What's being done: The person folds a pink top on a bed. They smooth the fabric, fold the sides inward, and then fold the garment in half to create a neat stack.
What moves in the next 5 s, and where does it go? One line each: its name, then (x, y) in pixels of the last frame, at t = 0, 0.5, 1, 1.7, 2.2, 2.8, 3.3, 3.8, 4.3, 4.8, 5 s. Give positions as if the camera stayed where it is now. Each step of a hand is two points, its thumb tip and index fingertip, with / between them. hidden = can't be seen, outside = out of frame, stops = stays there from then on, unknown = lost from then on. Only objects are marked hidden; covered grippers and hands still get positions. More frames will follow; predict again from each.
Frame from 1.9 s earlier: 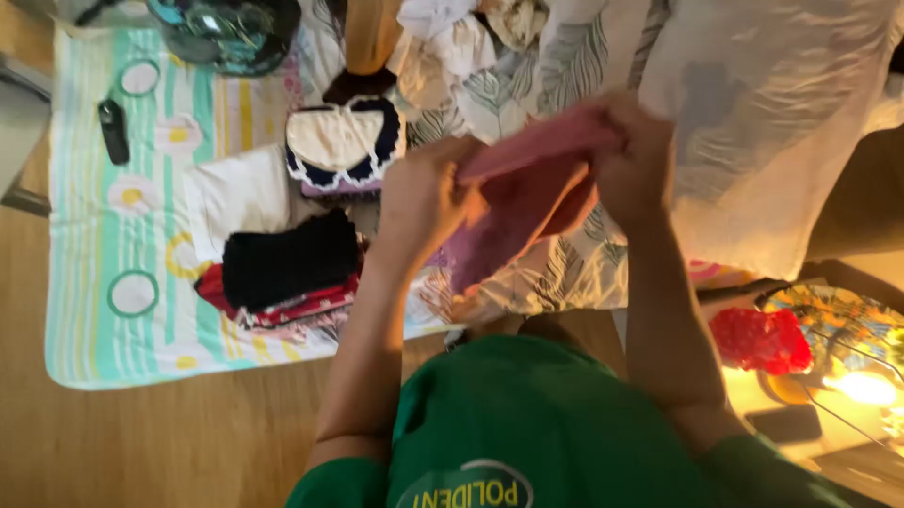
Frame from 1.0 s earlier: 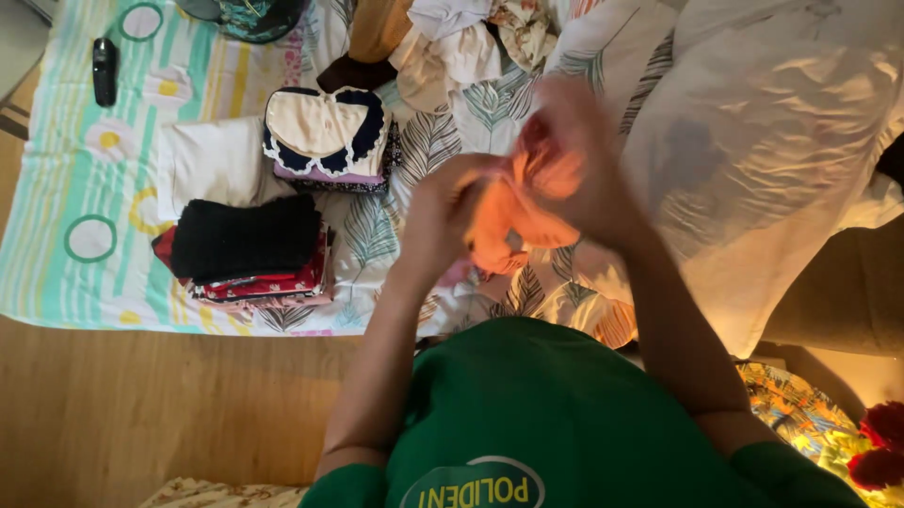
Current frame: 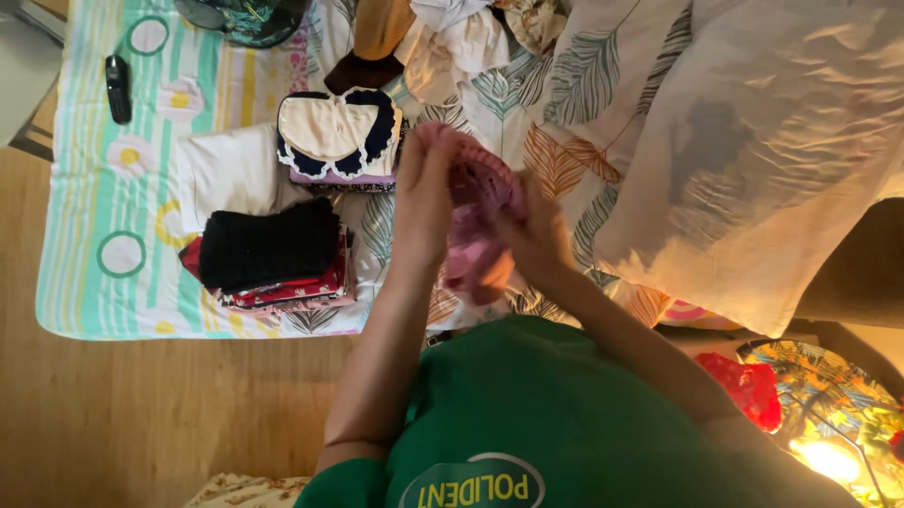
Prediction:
pink top with lace sleeves: (477, 212) (494, 211) (514, 201) (518, 220) (535, 194) (482, 209) (492, 210) (535, 215) (522, 192) (490, 208) (495, 245)
left hand: (446, 136)/(454, 136) (452, 170)/(455, 173) (448, 190)/(450, 143) (510, 189)/(502, 162) (442, 179)/(448, 181) (463, 155)/(490, 193) (489, 186)/(470, 149) (486, 215)/(469, 208) (388, 195)/(379, 197) (362, 202)/(352, 204) (412, 247)/(380, 220)
right hand: (480, 222)/(513, 176) (498, 205)/(502, 137) (574, 154)/(566, 131) (510, 173)/(509, 148) (604, 105)/(624, 107) (475, 219)/(498, 177) (510, 159)/(500, 161) (635, 113)/(627, 106) (628, 115)/(625, 116) (644, 212)/(637, 206) (630, 237)/(626, 232)

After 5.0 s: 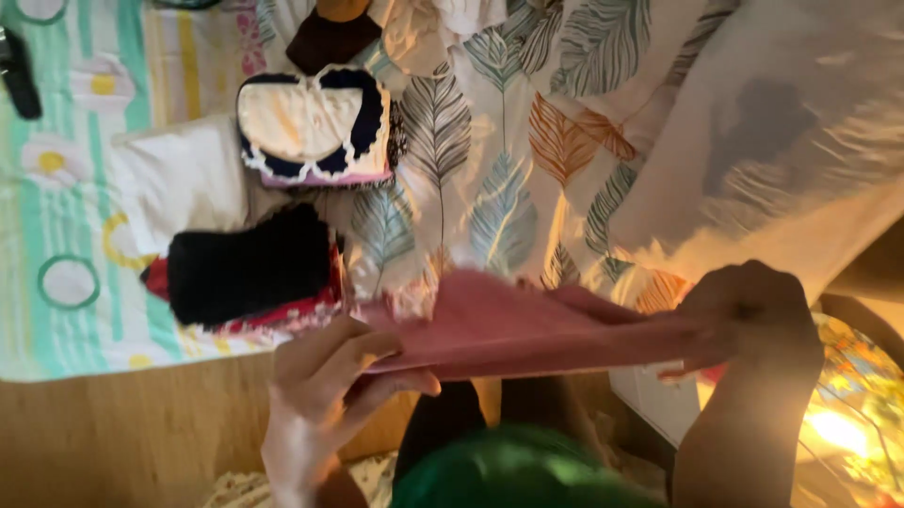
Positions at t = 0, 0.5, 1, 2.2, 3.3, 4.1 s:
pink top with lace sleeves: (523, 332) (470, 208) (463, 206) (455, 200) (457, 194) (488, 266)
left hand: (427, 370)/(384, 341) (429, 143)/(422, 142) (479, 219)/(471, 195) (375, 225)/(325, 232) (426, 233)/(419, 214) (390, 274)/(392, 252)
right hand: (675, 298)/(670, 289) (536, 143)/(534, 132) (490, 217)/(488, 194) (571, 187)/(580, 187) (577, 229)/(575, 222) (611, 232)/(594, 211)

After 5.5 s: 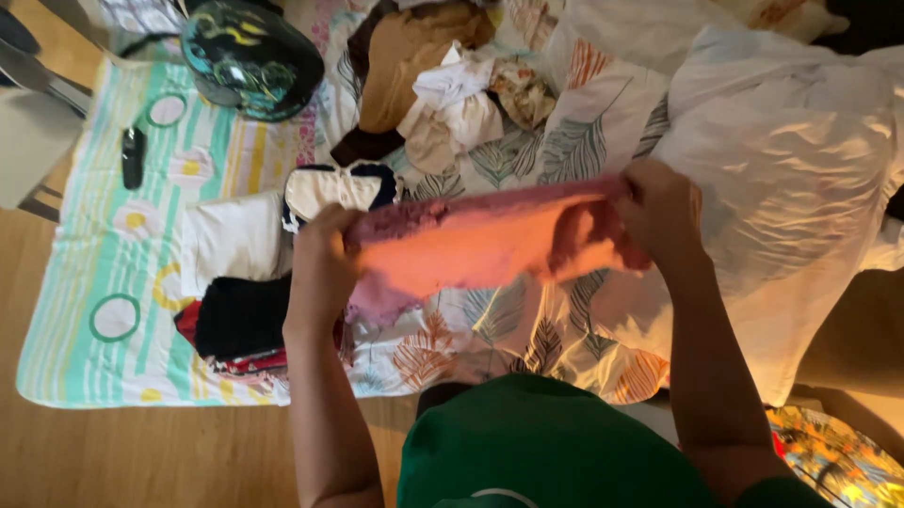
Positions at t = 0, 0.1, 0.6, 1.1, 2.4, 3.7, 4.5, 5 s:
pink top with lace sleeves: (480, 240) (477, 225) (486, 243) (490, 278) (478, 255) (481, 261) (488, 262) (480, 259)
left hand: (352, 243)/(363, 220) (340, 215)/(356, 190) (363, 318)/(373, 302) (387, 362)/(388, 359) (424, 310)/(402, 311) (364, 327)/(353, 326) (458, 315)/(451, 318) (426, 314)/(435, 308)
right hand: (620, 189)/(627, 181) (622, 163)/(631, 164) (593, 276)/(591, 271) (555, 362)/(555, 353) (511, 300)/(507, 282) (469, 331)/(463, 307) (545, 315)/(548, 318) (566, 289)/(560, 282)

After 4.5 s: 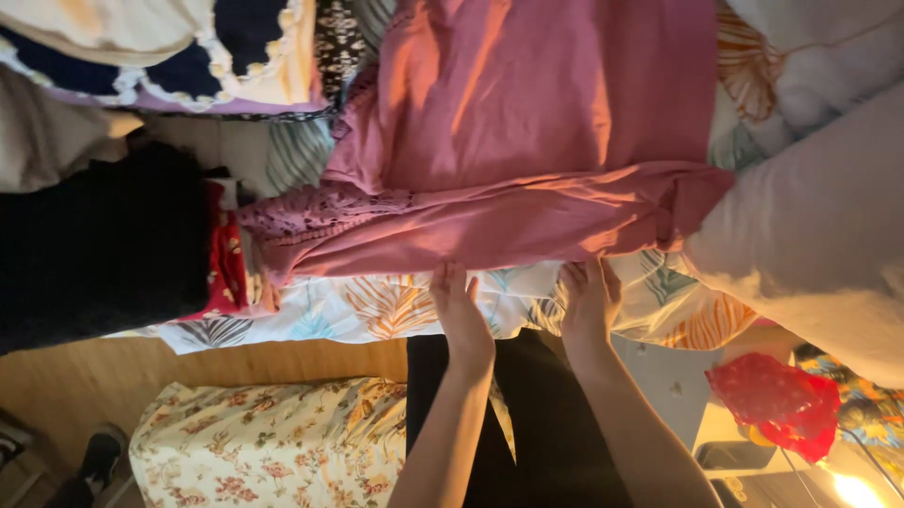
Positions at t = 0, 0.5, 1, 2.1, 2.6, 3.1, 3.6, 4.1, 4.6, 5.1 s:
pink top with lace sleeves: (516, 148) (508, 163) (533, 127) (517, 183) (514, 186) (517, 175) (508, 167) (512, 179) (513, 208) (501, 199)
left hand: (454, 268)/(441, 258) (396, 249)/(412, 232) (130, 234)/(184, 146) (430, 233)/(418, 214) (451, 219)/(429, 199) (439, 207)/(419, 191) (396, 109)/(354, 66) (317, 161)/(299, 137) (331, 224)/(342, 182) (331, 241)/(317, 233)
right hand: (597, 258)/(598, 254) (685, 285)/(675, 266) outside (510, 255)/(525, 221) (600, 212)/(608, 177) (662, 203)/(689, 169) (580, 72)/(560, 26) (718, 59)/(734, 58) (698, 180)/(692, 162) (649, 189)/(642, 151)

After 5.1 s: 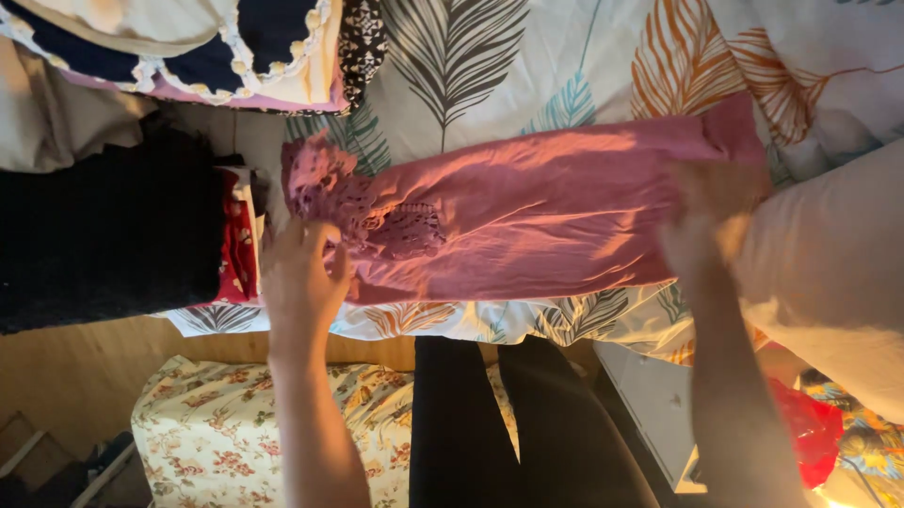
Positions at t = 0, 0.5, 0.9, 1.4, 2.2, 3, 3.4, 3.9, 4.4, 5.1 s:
pink top with lace sleeves: (523, 212) (518, 209) (498, 214) (521, 211) (545, 210) (538, 211) (541, 216) (522, 219) (399, 235) (392, 231)
left hand: (345, 248)/(331, 239) (303, 205)/(270, 199) (264, 269)/(266, 243) (420, 194)/(404, 165) (442, 156)/(421, 160) (620, 205)/(598, 156) (745, 261)/(770, 213) (650, 282)/(645, 268) (322, 309)/(294, 308) (383, 275)/(372, 256)
right hand: (675, 207)/(671, 169) (447, 235)/(442, 190) (472, 234)/(468, 186) (456, 215)/(454, 172) (768, 119)/(783, 114) (709, 153)/(750, 117) (772, 134)/(792, 114) (692, 167)/(716, 171) (322, 247)/(332, 216) (478, 260)/(518, 241)

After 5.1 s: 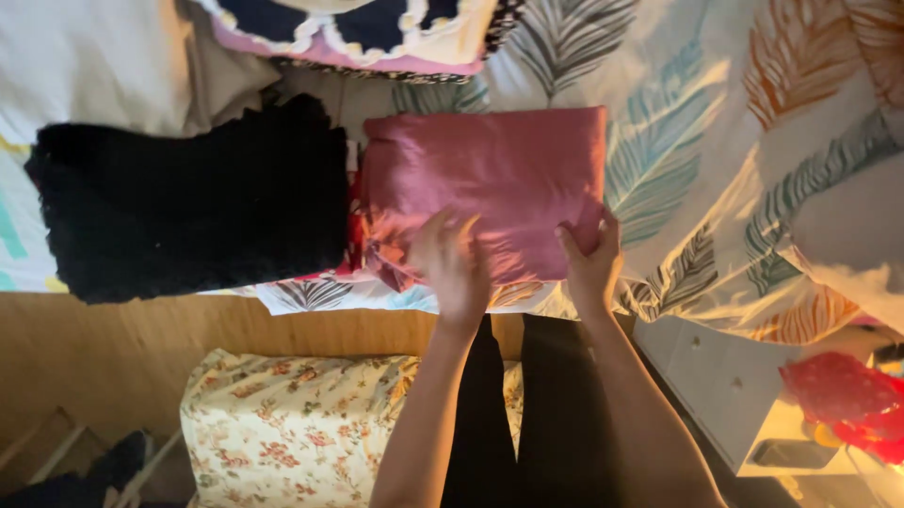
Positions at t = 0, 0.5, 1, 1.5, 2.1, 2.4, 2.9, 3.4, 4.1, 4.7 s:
pink top with lace sleeves: (483, 195) (578, 235) (791, 113) (626, 157) (620, 153) (642, 135) (640, 125) (646, 122) (638, 124) (611, 140)
left hand: (479, 236)/(473, 214) (665, 182)/(619, 176) (666, 212)/(704, 169) (534, 261)/(539, 241) (597, 69)/(577, 63) (611, 32)/(595, 22) (628, 18)/(600, 5) (622, 35)/(597, 26) (595, 18)/(573, 15) (517, 225)/(504, 213)
right hand: (562, 230)/(602, 213) (651, 291)/(659, 268) (808, 276)/(837, 253) (622, 300)/(624, 287) (699, 108)/(706, 113) (747, 79)/(754, 63) (762, 55)/(760, 57) (753, 66)/(744, 63) (751, 56)/(769, 43) (649, 239)/(656, 239)

